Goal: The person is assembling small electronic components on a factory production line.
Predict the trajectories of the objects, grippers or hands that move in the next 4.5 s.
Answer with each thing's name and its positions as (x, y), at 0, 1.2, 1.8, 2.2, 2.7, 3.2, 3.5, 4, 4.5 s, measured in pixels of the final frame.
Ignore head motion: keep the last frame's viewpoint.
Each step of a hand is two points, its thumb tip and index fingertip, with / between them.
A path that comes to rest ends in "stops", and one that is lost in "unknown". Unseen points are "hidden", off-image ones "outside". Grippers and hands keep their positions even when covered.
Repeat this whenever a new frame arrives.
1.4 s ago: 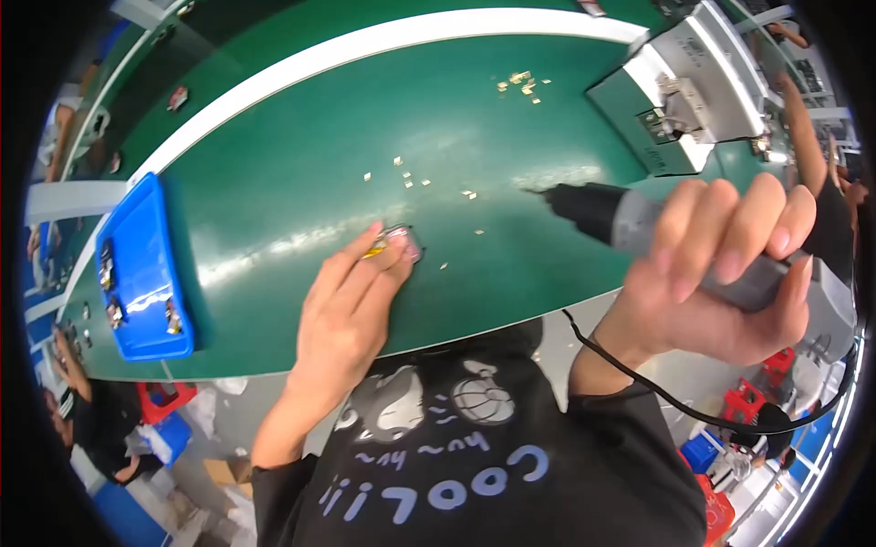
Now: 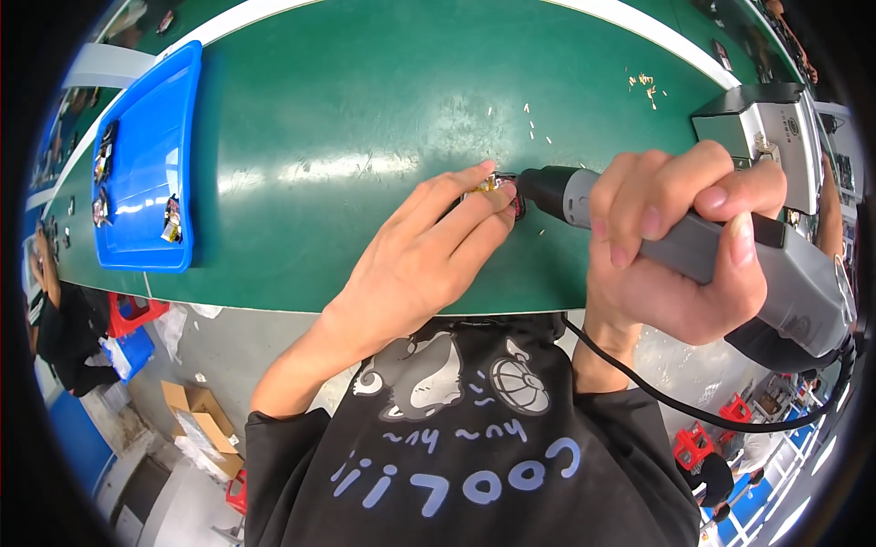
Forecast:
gray electric screwdriver: (691, 246) (855, 250) (836, 221) (778, 253) (734, 225) (714, 224) (711, 207) (816, 298) (856, 234)
small black and pink electronic module: (498, 193) outside stops
small black and pink electronic module: (164, 22) outside (494, 181) (503, 180) (492, 173) (485, 174) (476, 169) (546, 76) outside
left hand: (480, 236)/(498, 215) outside (445, 218)/(479, 187) (454, 223)/(489, 188) (460, 208)/(463, 202) (454, 211)/(479, 192) (449, 217)/(456, 209) (493, 91)/(521, 72) (154, 135)/(140, 114)

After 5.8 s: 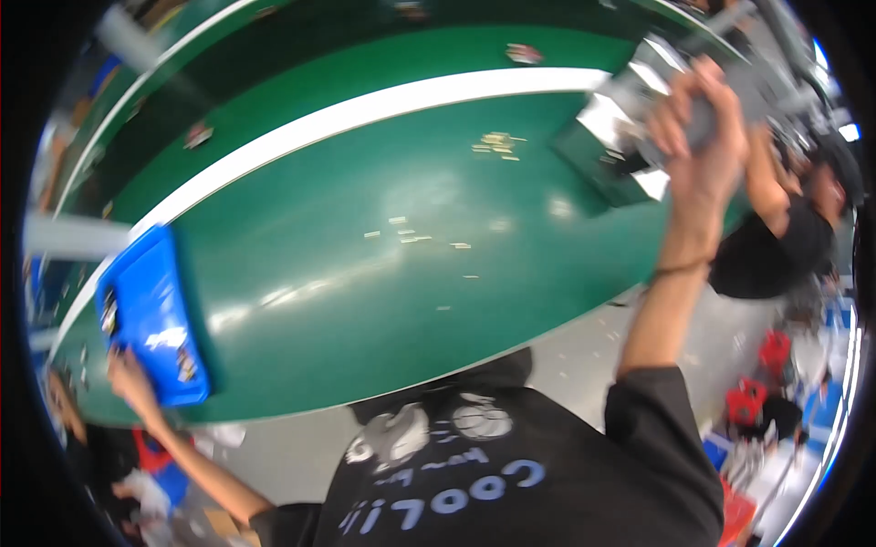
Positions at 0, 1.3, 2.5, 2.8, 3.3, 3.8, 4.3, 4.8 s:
gray electric screwdriver: (691, 126) (690, 258) (498, 288) (489, 280) (491, 274) (464, 271) (463, 276) (474, 289)
small black and pink electronic module: (119, 356) (257, 292) (394, 287) (395, 286) (395, 287) (395, 296) (391, 300) (390, 303)
left hand: (126, 345)/(115, 343) (296, 306)/(288, 277) (407, 311)/(417, 296) (414, 311)/(418, 296) (413, 313)/(413, 301) (415, 317)/(413, 304) stops
right hand: (708, 78)/(692, 80) (740, 236)/(722, 214) (559, 282)/(529, 256) (534, 262)/(510, 244) (492, 252)/(494, 249) (452, 239)/(441, 237) (456, 231)/(453, 242) (494, 238)/(467, 249)

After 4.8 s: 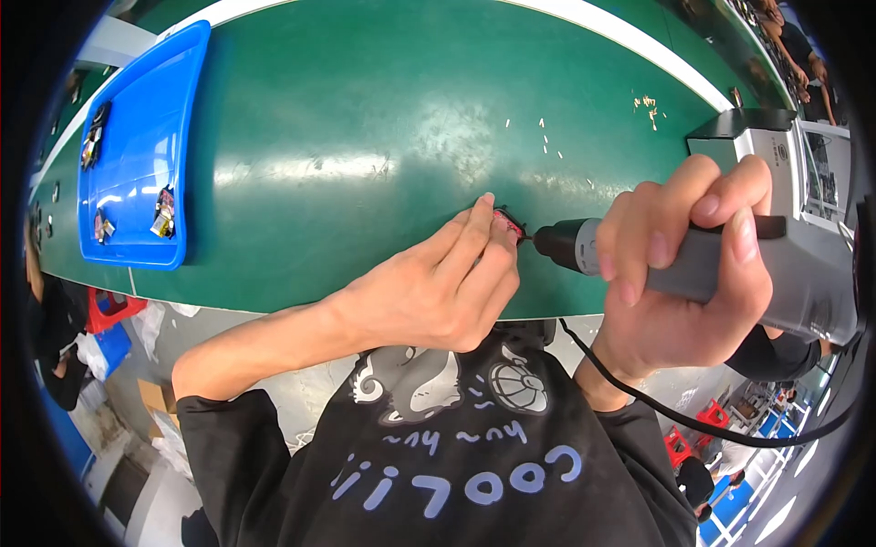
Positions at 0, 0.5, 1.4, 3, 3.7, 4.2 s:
gray electric screwdriver: (698, 263) (699, 280) (688, 281) (692, 279) (856, 309) (834, 236)
small black and pink electronic module: (505, 226) (505, 228) (506, 228) (507, 228) (528, 235) (545, 231)
right hand: (755, 222)/(710, 213) (757, 245)/(719, 230) (755, 255)/(715, 239) (773, 270)/(737, 245) unknown

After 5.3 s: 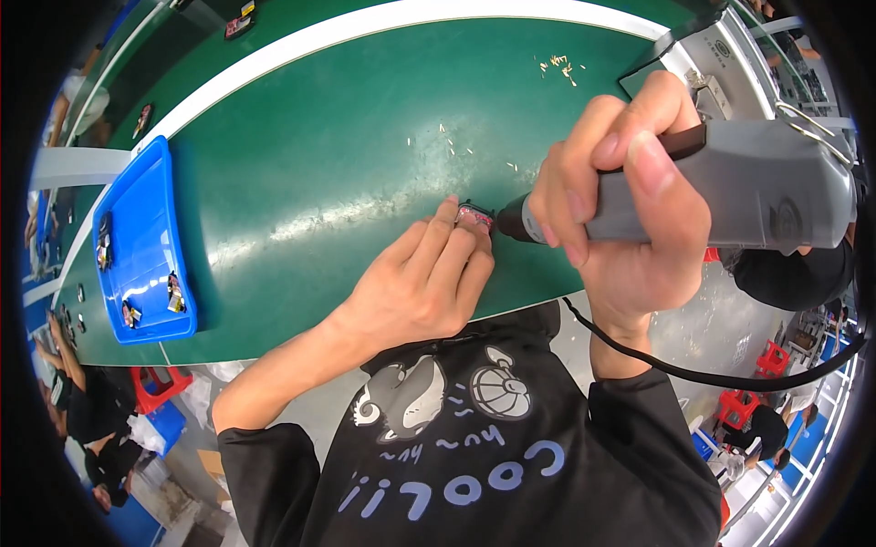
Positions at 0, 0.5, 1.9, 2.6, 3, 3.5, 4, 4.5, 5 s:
gray electric screwdriver: (671, 194) (680, 202) (788, 222) (808, 97) (810, 97) (809, 96) (644, 222) (590, 204) (621, 223)
small black and pink electronic module: (474, 220) (473, 224) outside stops
small black and pink electronic module: (239, 21) (239, 21) outside (349, 216) (377, 205) (402, 214) (421, 217) stops
left hand: (460, 245)/(468, 232) (463, 252)/(463, 245) outside (313, 259)/(344, 193) (350, 240)/(366, 207) (378, 247)/(389, 218) (418, 250)/(427, 234) (422, 239)/(425, 236) (421, 271)/(419, 254)
right hand: (643, 144)/(613, 149) (578, 163)/(600, 175) (787, 192)/(765, 191) (805, 59)/(792, 73) unknown

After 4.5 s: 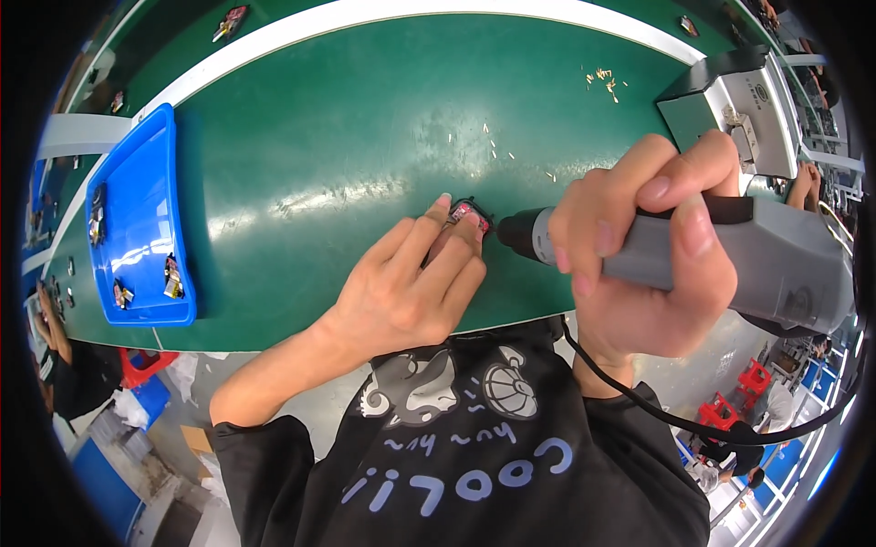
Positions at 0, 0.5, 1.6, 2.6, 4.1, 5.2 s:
gray electric screwdriver: (677, 250) (700, 272) (842, 178) (781, 219) (643, 231) (630, 239)
small black and pink electronic module: (468, 222) (465, 226) outside stops
small black and pink electronic module: (230, 22) (230, 22) outside (466, 225) (413, 207) (415, 211)
left hand: (456, 240)/(462, 238) (452, 273)/(453, 256) outside (413, 261)/(440, 212) (433, 249)/(443, 229) (434, 247)/(443, 229)
right hand: (713, 214)/(671, 195) (576, 239)/(598, 218) unknown

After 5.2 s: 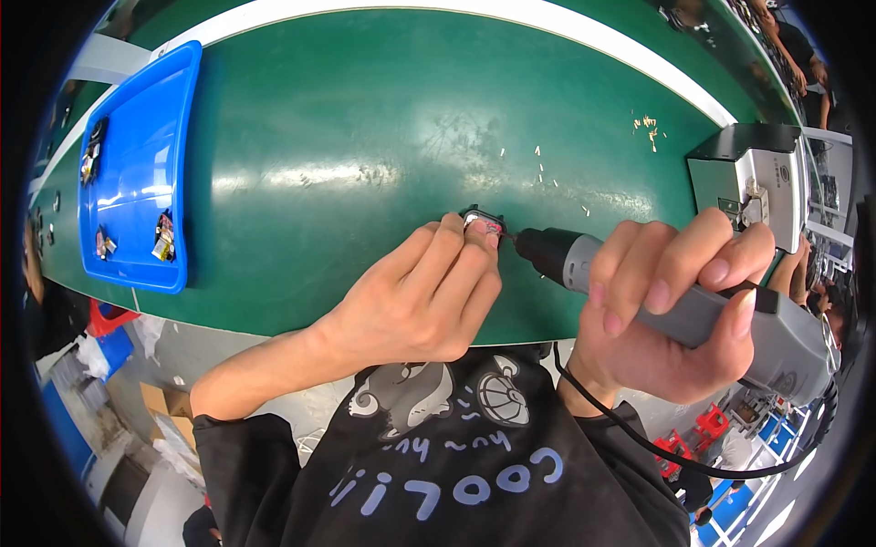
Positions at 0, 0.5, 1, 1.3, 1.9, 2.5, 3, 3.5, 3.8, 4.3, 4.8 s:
gray electric screwdriver: (677, 298) (677, 302) (675, 300) (682, 252) (758, 369) (838, 299) (838, 241) (842, 254) (834, 233) (756, 315) (743, 305)
small black and pink electronic module: (482, 227) (483, 227) (484, 228) (481, 221) (540, 174) (715, 71) stops
small black and pink electronic module: outside outside outside outside outside outside (369, 138) (455, 199) (513, 229) (549, 236) (548, 242)
left hand: (460, 255)/(475, 240) (465, 251)/(476, 240) (468, 250)/(476, 241) (465, 250)/(475, 238) (502, 186)/(512, 172) outside (407, 166)/(412, 141) (439, 228)/(483, 194) (490, 259)/(523, 236) (523, 254)/(523, 251) (519, 260)/(529, 249)
right hand: (747, 306)/(719, 274) (747, 303)/(718, 277) (745, 295)/(715, 271) (731, 222)/(698, 228) (752, 340)/(745, 324) (854, 278)/(845, 269) (851, 214)/(835, 217) (848, 215)/(837, 222) (840, 201)/(829, 207) (776, 297)/(758, 277) (758, 283)/(740, 262)

